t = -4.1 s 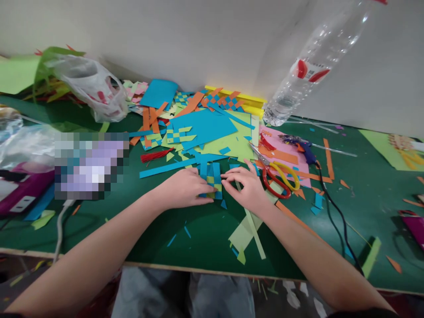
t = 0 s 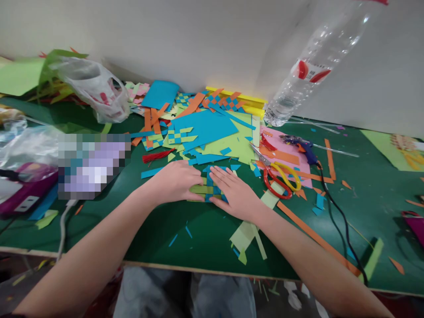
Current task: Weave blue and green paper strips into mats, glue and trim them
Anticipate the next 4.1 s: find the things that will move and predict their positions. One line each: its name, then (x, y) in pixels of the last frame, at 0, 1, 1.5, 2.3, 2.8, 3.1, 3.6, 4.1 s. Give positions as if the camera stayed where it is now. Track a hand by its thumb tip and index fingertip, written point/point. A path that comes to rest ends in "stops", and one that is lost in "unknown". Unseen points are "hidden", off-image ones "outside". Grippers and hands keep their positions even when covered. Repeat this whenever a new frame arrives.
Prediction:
left hand: (205, 199)/(199, 187) (201, 190)/(200, 182) (203, 187)/(200, 179) (203, 195)/(201, 182) (206, 197)/(200, 184) (206, 201)/(201, 189) (205, 184)/(205, 179) (199, 174)/(198, 164)
right hand: (209, 200)/(208, 174) (210, 200)/(208, 174) (223, 185)/(222, 175) (227, 182)/(225, 180) (226, 183)/(221, 176) (218, 193)/(220, 186) (221, 187)/(219, 176) (225, 188)/(222, 189)

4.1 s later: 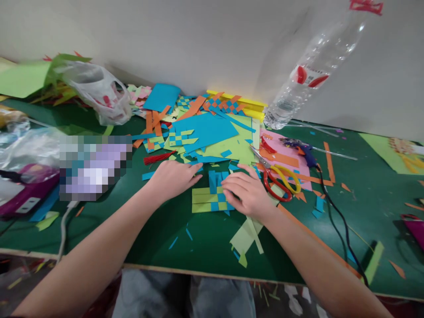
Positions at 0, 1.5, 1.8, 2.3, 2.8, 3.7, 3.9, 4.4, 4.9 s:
blue and green woven paper mat: (213, 194) (216, 197) (216, 197) (216, 197) (216, 197) (218, 190) (220, 185) (220, 182) (214, 189)
left hand: (199, 176)/(199, 166) (220, 192)/(220, 172) (219, 192)/(219, 173) (220, 193)/(217, 179) (217, 188)/(226, 166) (220, 189)/(228, 174) (215, 178)/(217, 159) (220, 184)/(219, 176) (221, 183)/(210, 184)
right hand: (226, 190)/(222, 191) (229, 183)/(226, 172) (229, 182)/(227, 178) (229, 184)/(229, 182) (227, 186)/(227, 171) (223, 190)/(225, 166) (225, 187)/(227, 168) (227, 183)/(229, 173) (219, 194)/(220, 182)

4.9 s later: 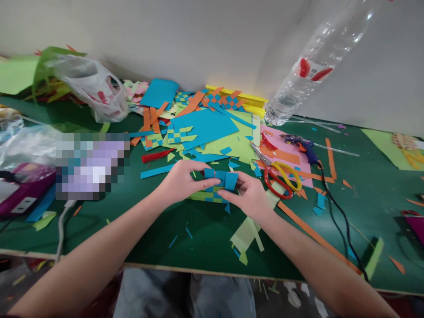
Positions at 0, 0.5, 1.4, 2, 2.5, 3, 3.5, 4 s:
blue and green woven paper mat: (214, 187) (211, 181) (215, 191) (217, 185) (216, 186) (218, 187) (223, 179) (223, 182)
left hand: (221, 181)/(210, 182) (213, 176)/(204, 172) (221, 190)/(216, 181) (219, 188)/(215, 186) (221, 191)/(215, 191) (221, 191)/(215, 193) (221, 187)/(218, 175) (219, 186)/(216, 181)
right hand: (219, 192)/(220, 180) (224, 184)/(223, 182) (223, 188)/(226, 194) (226, 189)/(223, 188) (225, 189)/(223, 191) (224, 190)/(221, 190) (231, 178)/(232, 183) (230, 180)/(232, 185)

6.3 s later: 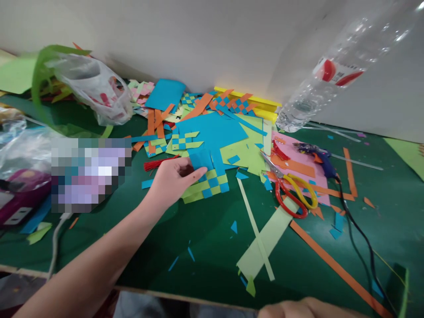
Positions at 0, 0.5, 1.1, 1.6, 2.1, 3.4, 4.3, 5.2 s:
blue and green woven paper mat: (207, 178) (208, 179) (215, 190) (212, 209) (210, 209) (229, 184) (223, 196) (216, 197)
left hand: (206, 171)/(202, 170) (207, 171)/(197, 177) (217, 184)/(207, 188) (227, 198)/(214, 200) (224, 193)/(213, 195) (219, 189)/(215, 169) (217, 190)/(219, 174) (216, 189)/(220, 178)

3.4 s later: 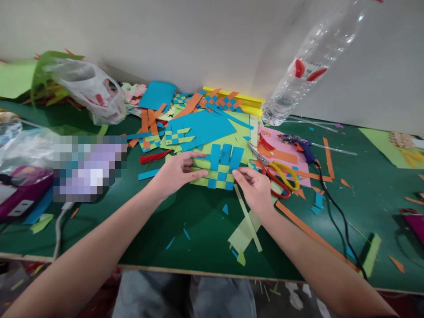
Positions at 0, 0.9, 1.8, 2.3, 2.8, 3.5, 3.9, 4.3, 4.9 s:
blue and green woven paper mat: (218, 170) (213, 179) (207, 180) (207, 181) (205, 180) (202, 177) (202, 177) (200, 175) (198, 175)
left hand: (209, 173)/(205, 158) (207, 173)/(209, 160) (206, 172)/(209, 164) (207, 169)/(206, 150) (211, 175)/(206, 173) (206, 167)/(206, 166) (206, 167)/(205, 166) (203, 163)/(201, 161) (201, 162)/(200, 160)
right hand: (232, 172)/(231, 174) (227, 181)/(227, 170) (228, 181)/(222, 179) (228, 180)/(223, 179) (226, 182)/(223, 179) (220, 188)/(222, 172) (221, 184)/(225, 189) (218, 188)/(221, 193) (219, 188)/(227, 195)

